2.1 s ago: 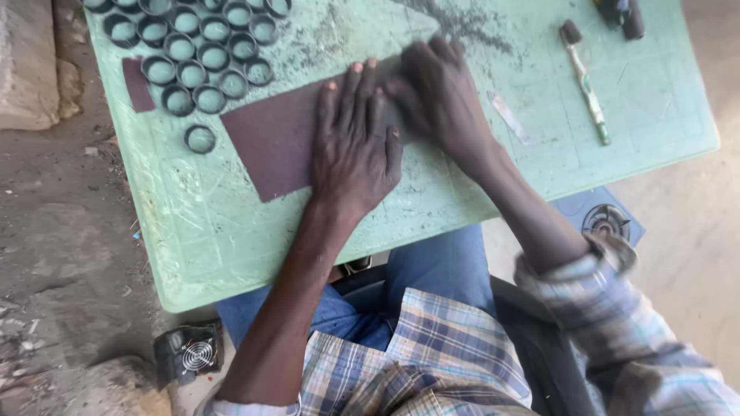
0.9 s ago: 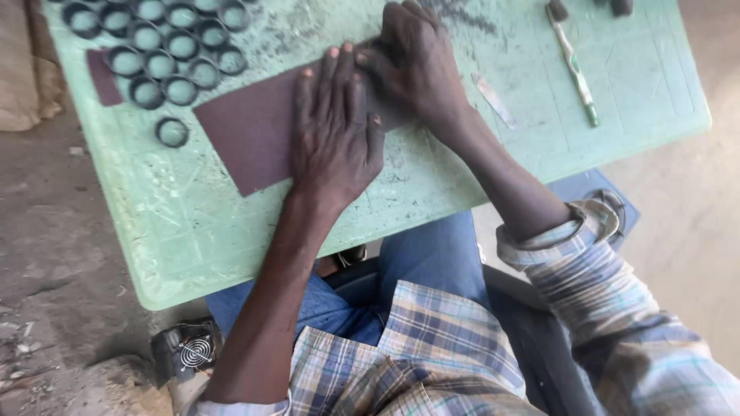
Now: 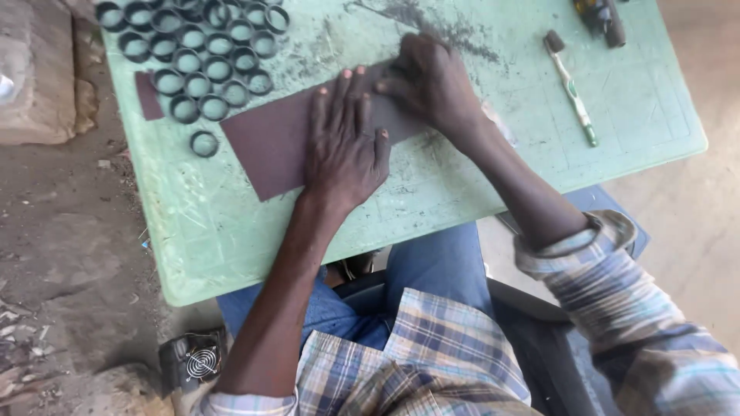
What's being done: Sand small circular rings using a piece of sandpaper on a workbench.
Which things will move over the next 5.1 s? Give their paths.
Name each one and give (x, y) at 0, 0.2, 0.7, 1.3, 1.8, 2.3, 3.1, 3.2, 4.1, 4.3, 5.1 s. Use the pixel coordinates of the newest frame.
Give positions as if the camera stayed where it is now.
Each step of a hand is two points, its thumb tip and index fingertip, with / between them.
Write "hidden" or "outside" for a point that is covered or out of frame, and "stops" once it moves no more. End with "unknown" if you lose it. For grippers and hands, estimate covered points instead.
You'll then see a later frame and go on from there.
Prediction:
small black ring: hidden (404, 99) (401, 93) (398, 86) (410, 132) (409, 125) (410, 101) (410, 115) (400, 151) (400, 151) (409, 117)
left hand: (384, 131)/(362, 83) (375, 131)/(361, 91) (380, 136)/(363, 96) (381, 125)/(361, 81) (382, 131)/(369, 94) (383, 131)/(367, 88) (379, 130)/(364, 91) stops
right hand: (376, 77)/(410, 61) (401, 114)/(416, 96) (389, 108)/(412, 94) (393, 112)/(423, 84) (414, 123)/(409, 125) (404, 131)/(406, 122) (432, 100)/(427, 87) (433, 115)/(427, 107) (417, 125)/(409, 111) (405, 170)/(396, 144) (408, 130)/(402, 112)

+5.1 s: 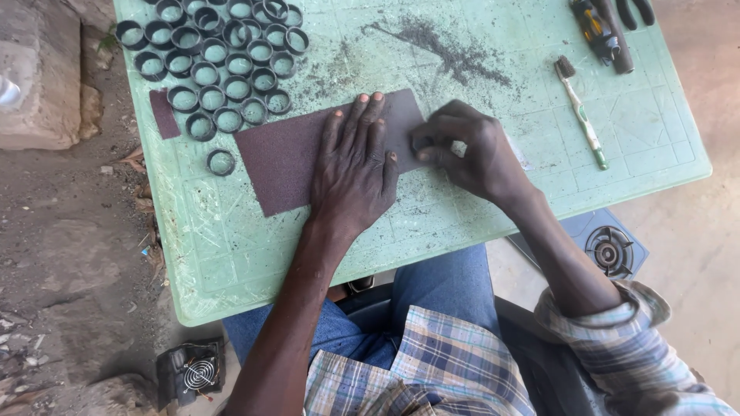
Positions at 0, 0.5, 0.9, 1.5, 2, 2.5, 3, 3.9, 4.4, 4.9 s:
small black ring: (420, 143) (418, 161) (418, 164) (401, 126) (405, 131) (403, 114) (395, 108) hidden hidden hidden
left hand: (391, 155)/(377, 117) (393, 153)/(375, 111) (390, 153)/(370, 111) (394, 155)/(372, 112) (391, 155)/(369, 112) (385, 152)/(374, 116) (390, 147)/(376, 98) stops
right hand: (418, 156)/(413, 138) (420, 156)/(415, 155) (414, 144)/(416, 139) (409, 129)/(412, 120) (398, 131)/(410, 113) (413, 113)/(408, 92) (404, 118)/(415, 112) (408, 151)/(419, 142) (408, 131)/(421, 124) (410, 148)/(417, 139)

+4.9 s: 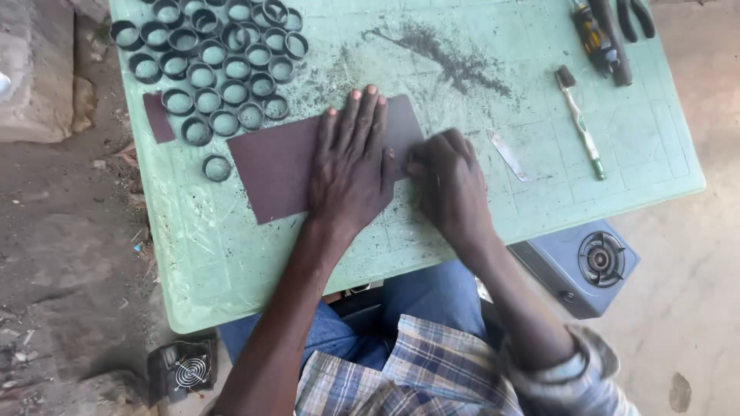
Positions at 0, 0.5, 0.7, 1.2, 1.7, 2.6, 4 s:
right hand: (413, 155)/(420, 146) (406, 128)/(417, 118) (414, 166)/(416, 166) (396, 150)/(415, 142) (389, 133)/(423, 123) (407, 166)/(431, 158) (396, 126)/(428, 115)

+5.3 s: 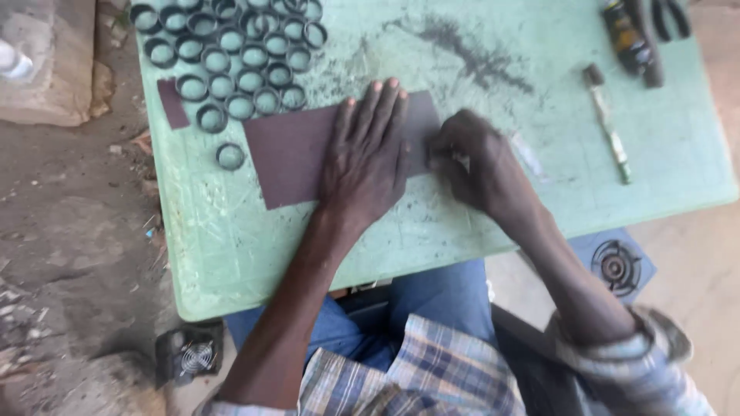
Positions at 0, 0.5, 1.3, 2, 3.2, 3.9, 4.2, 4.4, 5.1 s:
small black ring: (437, 155) hidden hidden hidden (432, 124) hidden hidden hidden hidden
left hand: (407, 144)/(398, 90) (400, 138)/(392, 87) (405, 142)/(396, 87) (393, 134)/(387, 79) (399, 142)/(389, 89) (402, 147)/(394, 95) (397, 143)/(390, 89) stops
right hand: (441, 157)/(440, 151) (405, 118)/(439, 104) (423, 104)/(453, 98) (422, 106)/(448, 104) (447, 99)/(449, 100) (415, 104)/(423, 98) (414, 117)/(431, 112) (420, 141)/(419, 132) (404, 129)/(421, 120)

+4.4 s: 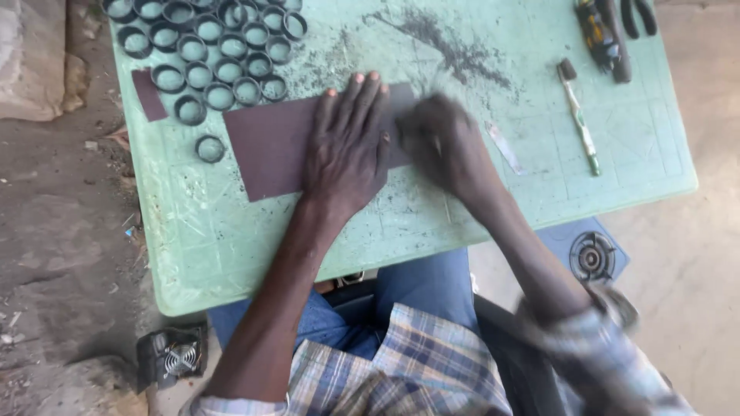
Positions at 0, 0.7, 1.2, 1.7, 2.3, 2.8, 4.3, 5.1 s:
small black ring: hidden hidden (409, 114) (411, 117) (417, 112) (417, 112) (416, 132) (426, 138)
right hand: (411, 134)/(409, 125) (394, 123)/(411, 114) (412, 123)/(401, 107) (407, 117)/(428, 118) (444, 113)/(455, 107) (438, 104)/(440, 92) (415, 139)/(424, 117) (431, 141)/(423, 131)

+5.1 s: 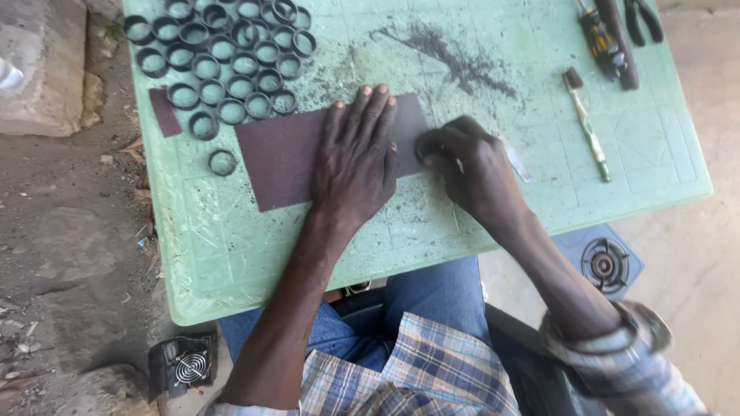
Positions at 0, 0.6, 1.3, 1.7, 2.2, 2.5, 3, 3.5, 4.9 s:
small black ring: (427, 150) (410, 114) (422, 153) (419, 143) (425, 158) (407, 115) (408, 116) (413, 124) hidden
right hand: (431, 153)/(424, 143) (415, 116)/(416, 105) (421, 160)/(419, 154) (420, 158)/(419, 136) (425, 157)/(420, 156) (407, 116)/(420, 111) (400, 131)/(426, 113) (425, 134)/(410, 111) (408, 134)/(426, 128)

